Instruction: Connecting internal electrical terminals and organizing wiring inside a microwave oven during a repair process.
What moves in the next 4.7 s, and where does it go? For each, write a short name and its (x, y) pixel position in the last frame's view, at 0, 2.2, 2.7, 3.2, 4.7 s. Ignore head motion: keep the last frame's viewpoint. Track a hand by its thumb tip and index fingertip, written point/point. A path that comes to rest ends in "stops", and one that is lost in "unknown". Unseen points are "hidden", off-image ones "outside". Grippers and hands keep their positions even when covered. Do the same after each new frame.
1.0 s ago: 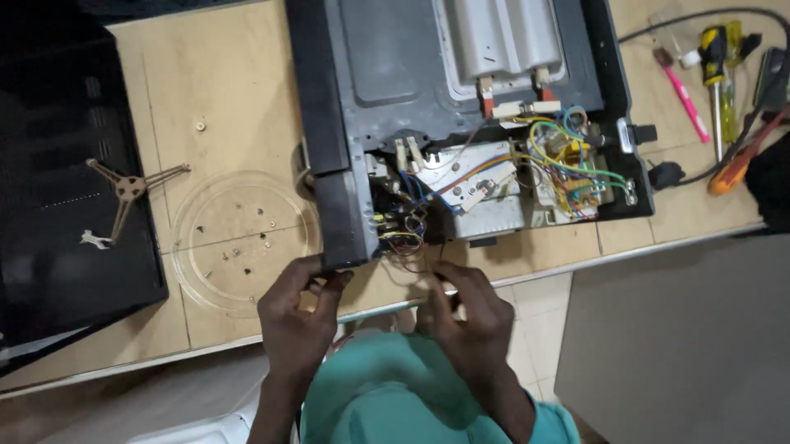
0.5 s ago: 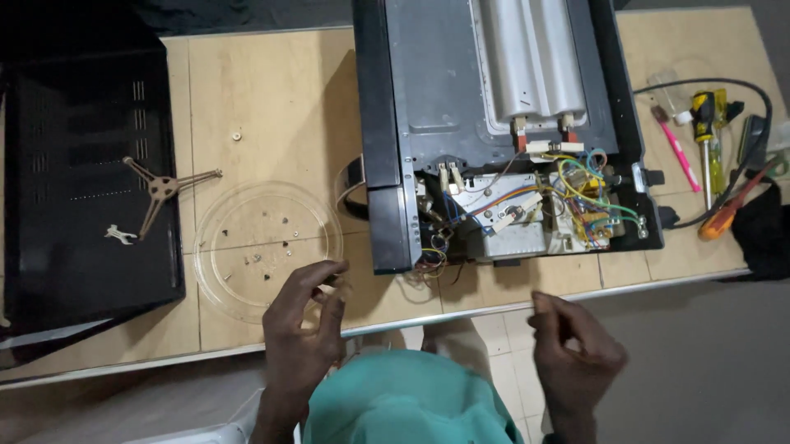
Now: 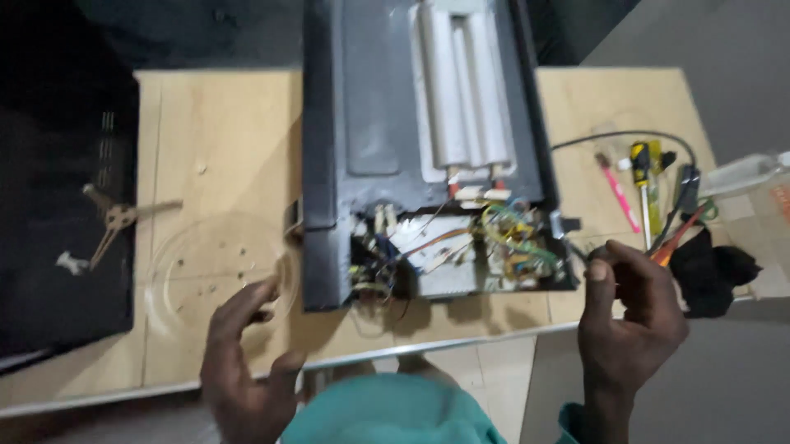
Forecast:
left hand: (295, 355)/(264, 288) (256, 315)/(263, 304) outside outside (160, 345)/(164, 326)

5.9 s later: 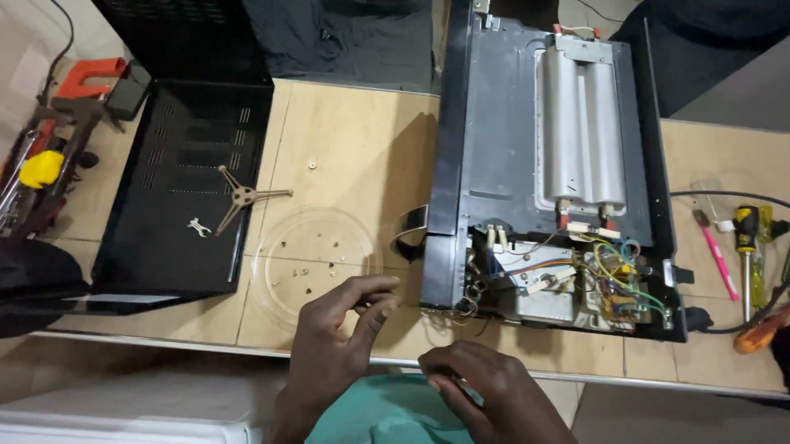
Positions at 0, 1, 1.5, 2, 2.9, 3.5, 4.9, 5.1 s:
open microwave oven: (549, 173) (549, 173) (549, 173) (549, 173) (537, 182) (540, 182) (524, 173) (516, 172)
left hand: (392, 303)/(399, 285) (424, 308)/(422, 282) (419, 310)/(414, 283) (499, 301)/(461, 208) (483, 280)/(469, 223) (484, 282)/(472, 223) (468, 281)/(480, 223) (479, 279)/(482, 224)
right hand: (429, 378)/(419, 367) (462, 384)/(447, 372) (609, 411)/(585, 395) (728, 311)/(744, 285) (645, 285)/(646, 280) (645, 287)/(645, 282) (659, 305)/(681, 287) (660, 304)/(681, 287)

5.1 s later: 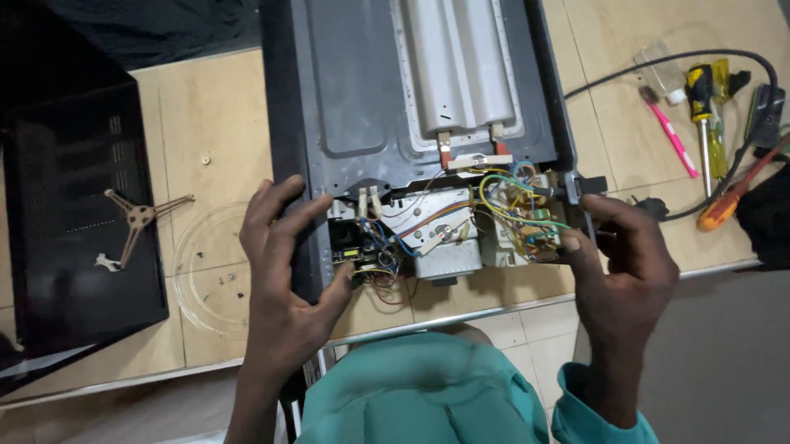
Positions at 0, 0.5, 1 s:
open microwave oven: (422, 105) (439, 102) (437, 97)
left hand: (346, 263)/(326, 201) (346, 249)/(338, 207) (345, 241)/(334, 214)

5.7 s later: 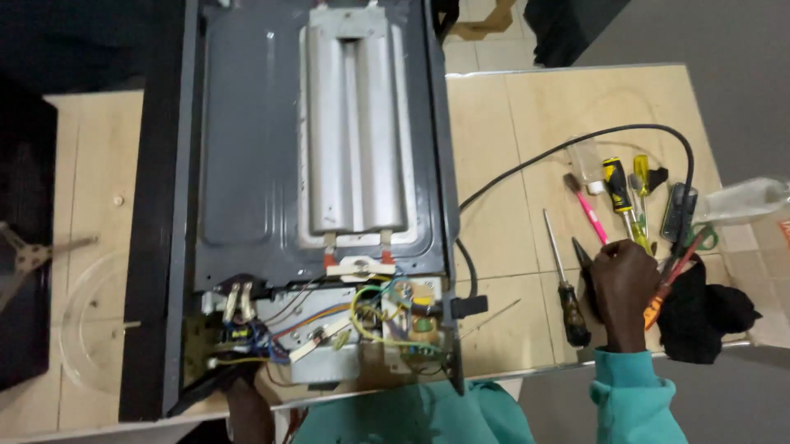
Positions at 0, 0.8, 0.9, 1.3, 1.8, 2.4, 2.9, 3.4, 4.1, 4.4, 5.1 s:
open microwave oven: hidden (349, 207) (340, 215) (340, 215) (340, 215) (340, 215) (340, 215) (325, 206) (318, 213) (315, 217) (302, 205)
black needle-nose pliers: (588, 265) (590, 284) stops
right hand: (611, 259)/(608, 258) (373, 400)/(368, 401) (341, 414)/(340, 407) outside outside (227, 439)/(237, 443) outside/(314, 436) (492, 378)/(488, 373) (511, 297)/(501, 295) (471, 304)/(471, 291) (632, 397)/(621, 388)

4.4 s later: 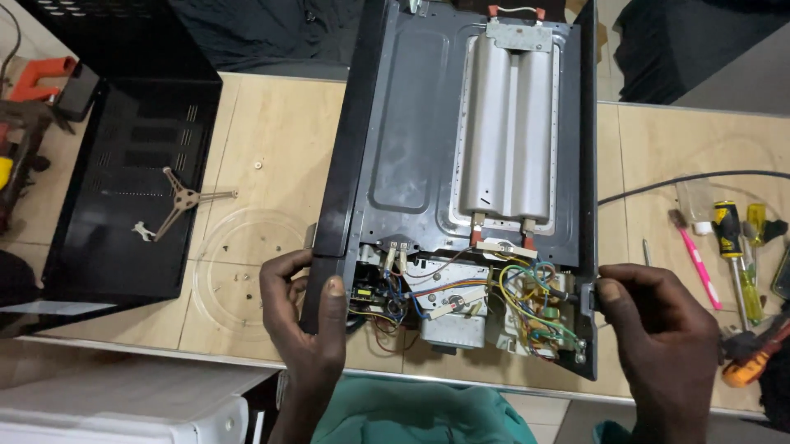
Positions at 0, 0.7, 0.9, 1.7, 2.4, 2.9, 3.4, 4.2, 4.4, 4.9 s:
open microwave oven: (463, 185) (453, 172) stops
left hand: (333, 282)/(312, 255) (368, 296)/(353, 234) (404, 299)/(399, 229) (401, 274)/(400, 234) (446, 278)/(444, 222) (499, 256)/(493, 239) (504, 256)/(502, 234) (501, 222)/(490, 216) stops
right hand: (607, 284)/(606, 274) (759, 409)/(743, 403) (722, 419)/(710, 414) (660, 322)/(651, 315) (536, 272)/(541, 247) (569, 251)/(551, 235) (565, 244)/(543, 228) (526, 222)/(536, 236) (523, 221)/(535, 235) (518, 226)/(529, 239)

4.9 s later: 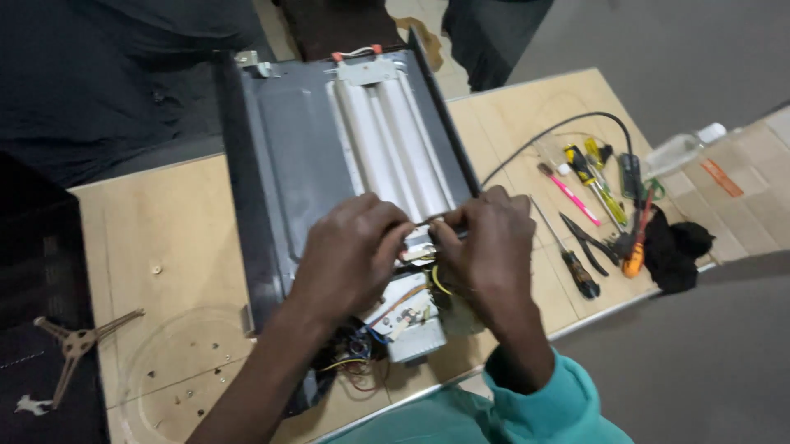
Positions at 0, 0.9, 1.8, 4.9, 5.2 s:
open microwave oven: (355, 210) hidden (377, 212) (408, 231) (430, 233)
right hand: (432, 228)/(445, 235) (438, 22)/(428, 27) (459, 70)/(451, 53) (524, 130)/(529, 132) (536, 128)/(535, 135)

